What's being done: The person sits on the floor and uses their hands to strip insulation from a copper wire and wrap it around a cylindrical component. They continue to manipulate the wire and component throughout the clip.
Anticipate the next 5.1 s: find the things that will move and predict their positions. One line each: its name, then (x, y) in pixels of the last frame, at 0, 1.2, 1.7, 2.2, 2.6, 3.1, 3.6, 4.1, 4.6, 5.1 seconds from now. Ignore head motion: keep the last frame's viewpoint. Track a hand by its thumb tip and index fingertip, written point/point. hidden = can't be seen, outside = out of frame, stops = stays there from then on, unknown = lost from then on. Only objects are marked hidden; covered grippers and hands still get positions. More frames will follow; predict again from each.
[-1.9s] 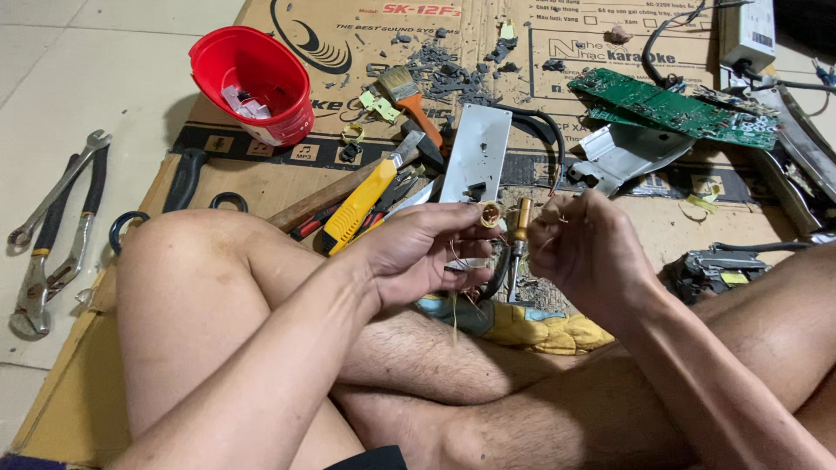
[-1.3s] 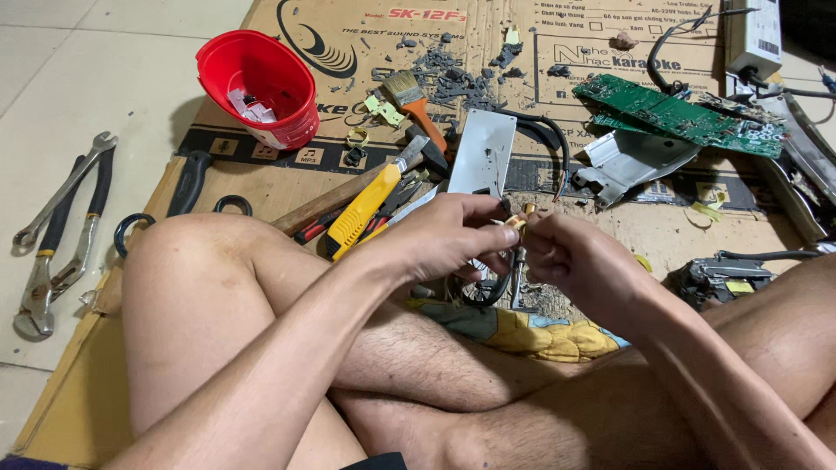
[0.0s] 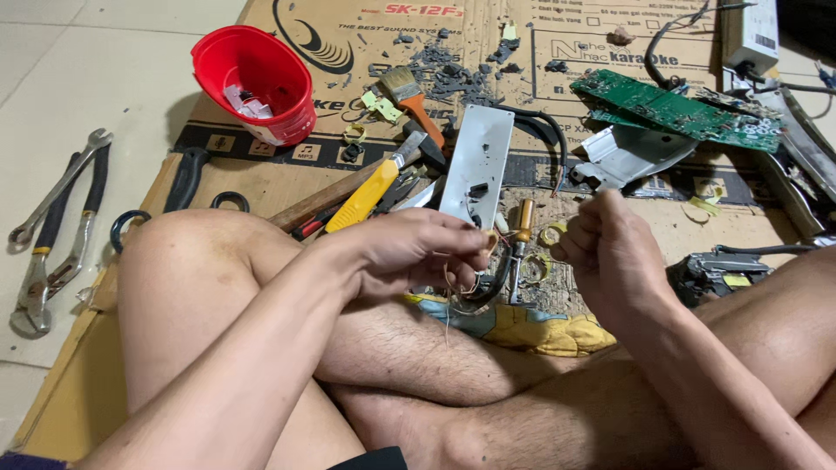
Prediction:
small copper coil wrapped in yellow tape: (490, 242) (505, 227) (479, 229) (464, 216) (451, 205) (469, 230) (493, 237) (473, 212) (486, 270) (469, 252)
thin copper wire strands: (457, 287) hidden (486, 311) (470, 270) (458, 239) (449, 278) (471, 294) (497, 228) (503, 315) (491, 310)
left hand: (484, 237)/(489, 250) (508, 209)/(498, 208) (471, 218)/(472, 233) (448, 199)/(449, 214) (440, 200)/(451, 212) (465, 245)/(471, 224) (479, 252)/(497, 225) (470, 204)/(474, 217) (479, 269)/(475, 277) (447, 220)/(440, 227)
right hand: (585, 209)/(615, 233) (528, 227)/(540, 255) (543, 217)/(557, 242) (557, 220)/(572, 248) (590, 206)/(606, 226) (538, 220)/(542, 176) (520, 238)/(516, 275) (532, 239)/(529, 273) (558, 219)/(570, 243) (566, 222)/(586, 255)

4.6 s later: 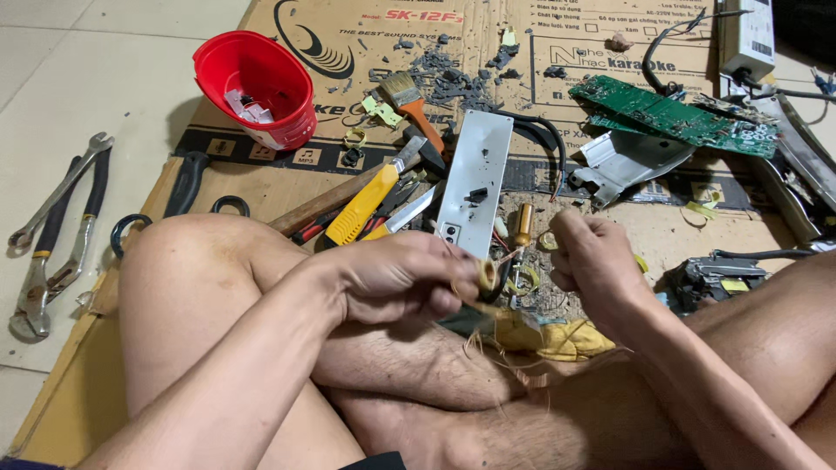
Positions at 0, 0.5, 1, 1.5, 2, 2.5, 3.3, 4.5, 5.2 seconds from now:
small copper coil wrapped in yellow tape: (486, 275) (470, 258) (453, 240) (470, 240) (488, 261) (489, 254) (493, 236) (474, 228) (483, 243)
thin copper wire strands: (503, 320) (491, 315) (480, 310) (451, 285) (463, 296) (484, 282) (482, 262) (497, 247) (476, 275)
left hand: (480, 274)/(475, 282) (447, 225)/(441, 232) (445, 244)/(449, 247) (458, 250)/(471, 231) (477, 267)/(493, 265) (484, 256)/(481, 252) (491, 231)/(498, 237) (471, 221)/(481, 224) (490, 226)/(487, 235)
right hand: (558, 225)/(570, 249) (565, 228)/(585, 260) (596, 220)/(586, 247) (507, 260)/(488, 205) (509, 247)/(489, 268) (519, 244)/(515, 278) (535, 240)/(531, 272) (546, 240)/(534, 272) (494, 248)/(488, 273)

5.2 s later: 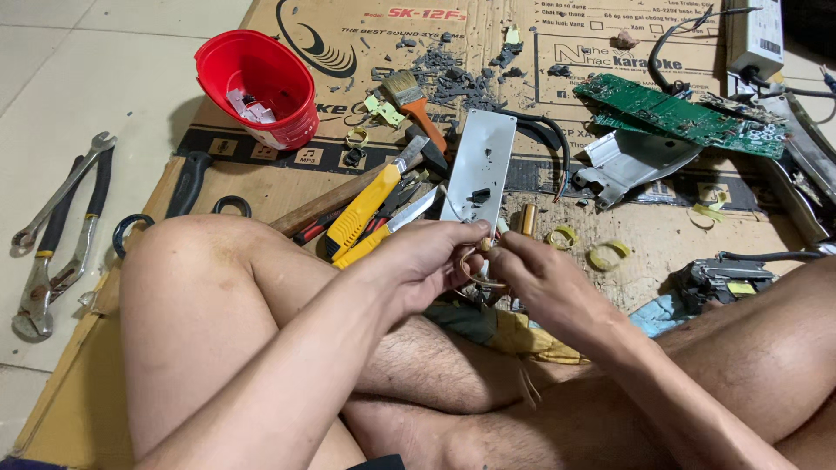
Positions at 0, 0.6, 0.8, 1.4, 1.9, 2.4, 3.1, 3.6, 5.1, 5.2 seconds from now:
small copper coil wrapped in yellow tape: (485, 244) (490, 266) (505, 254) (502, 230) (511, 244) (507, 240) (501, 233) (505, 232) (499, 236) (506, 234)
thin copper wire strands: (477, 277) (507, 288) (532, 278) (501, 274) (505, 288) (498, 282) (494, 283) hidden hidden hidden
left hand: (491, 228)/(488, 236) (482, 257)/(489, 266) (502, 250)/(504, 260) (507, 223)/(503, 235) (518, 253)/(501, 245) (506, 250)/(504, 237) (483, 235)/(492, 239) (494, 236)/(504, 246) (495, 245)/(500, 241) (504, 241)/(512, 245)
right hand: (495, 250)/(489, 275) (518, 246)/(535, 264) (537, 242)/(542, 266) (509, 227)/(513, 244) (502, 245)/(501, 258) (529, 232)/(532, 193) (501, 238)/(498, 230) (502, 231)/(502, 237) (504, 235)/(500, 241) (500, 238)/(501, 234)

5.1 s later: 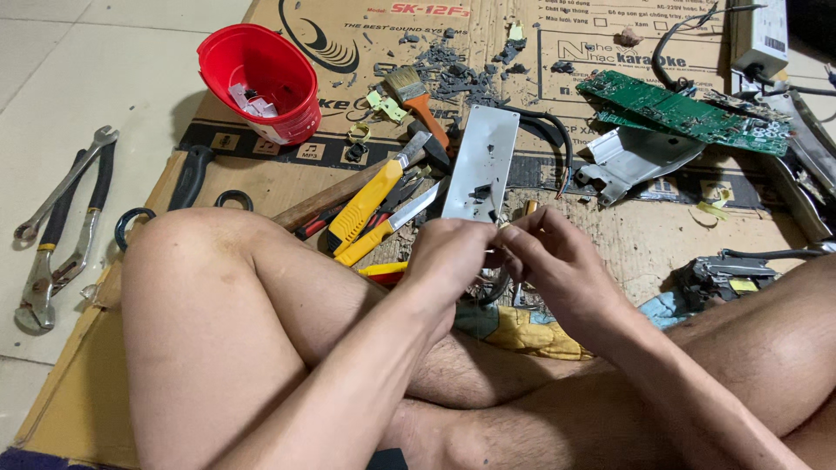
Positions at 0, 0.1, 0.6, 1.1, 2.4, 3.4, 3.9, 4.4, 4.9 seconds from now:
small copper coil wrapped in yellow tape: (500, 231) (508, 229) (510, 234) (510, 239) (495, 250) (495, 245) (498, 241) (493, 249) (504, 240)
thin copper wire strands: hidden hidden hidden hidden hidden hidden hidden (516, 211) (530, 194)
left hand: (496, 240)/(501, 236) (506, 235)/(513, 240) (506, 229)/(501, 243) (530, 234)/(509, 233) (483, 256)/(488, 248) (483, 251)/(492, 257) (503, 259)/(492, 260) (488, 253)/(487, 251) (476, 233)/(484, 237)
right hand: (506, 230)/(501, 236) (501, 233)/(502, 229) (499, 246)/(512, 231) (505, 250)/(514, 235) (488, 266)/(498, 241) (484, 265)/(494, 233) (494, 262)/(497, 240) (490, 270)/(497, 240) (496, 256)/(503, 232)

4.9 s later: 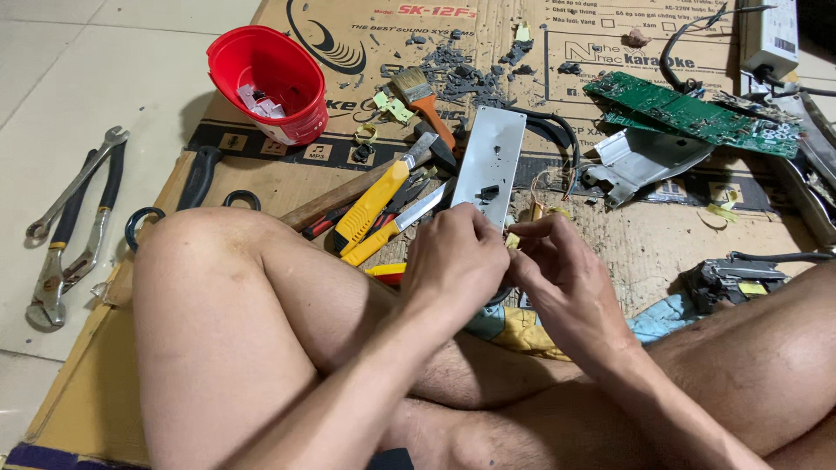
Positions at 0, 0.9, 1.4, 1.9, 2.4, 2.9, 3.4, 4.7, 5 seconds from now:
small copper coil wrapped in yellow tape: (512, 242) (554, 224) (527, 238) (539, 231) (542, 227) (510, 210) (520, 237) (515, 244) (505, 233)
thin copper wire strands: (538, 196) (478, 212) (543, 248) (520, 262) (497, 277) (474, 291) hidden (475, 280) (462, 279)
left hand: (484, 234)/(491, 238) (443, 205)/(445, 211) (508, 232)/(516, 232) (509, 224)/(524, 234) (520, 222)/(530, 234) (495, 219)/(497, 220) (509, 236)/(518, 228) (510, 235)/(511, 233) (505, 223)/(501, 236)
right hand: (504, 257)/(510, 233) (550, 238)/(563, 213) (522, 257)/(523, 222) (536, 235)/(534, 235) (547, 221)/(533, 224) (549, 228)/(553, 246) (584, 204)/(562, 229) (540, 236)/(532, 245) (582, 212)/(572, 220)

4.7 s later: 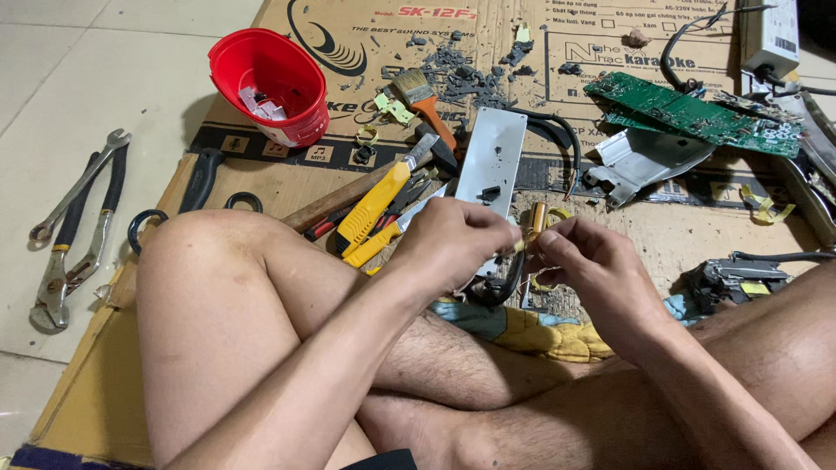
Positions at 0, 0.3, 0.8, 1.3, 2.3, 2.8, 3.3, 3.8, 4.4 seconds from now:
small copper coil wrapped in yellow tape: (517, 244) (508, 234) (509, 203) (533, 213) (543, 198) (547, 206) (575, 186) (569, 196) (551, 200)
thin copper wire strands: (477, 281) (464, 279) (478, 270) (511, 272) (529, 265) (519, 264) (585, 227) (579, 226) (579, 241)
left hand: (512, 235)/(513, 233) (507, 223)/(503, 236) (495, 197)/(509, 196) (537, 216)/(541, 203) (561, 206)/(546, 188) (556, 217)/(551, 196) (590, 196)/(564, 189) (578, 214)/(567, 187) (552, 217)/(554, 182)
right hand: (542, 236)/(534, 246) (584, 212)/(574, 220) (617, 204)/(621, 187) (548, 201)/(561, 226) (578, 222)/(593, 263) (598, 217)/(629, 246) (604, 178)/(599, 209) (589, 198)/(592, 217) (572, 198)/(565, 215)

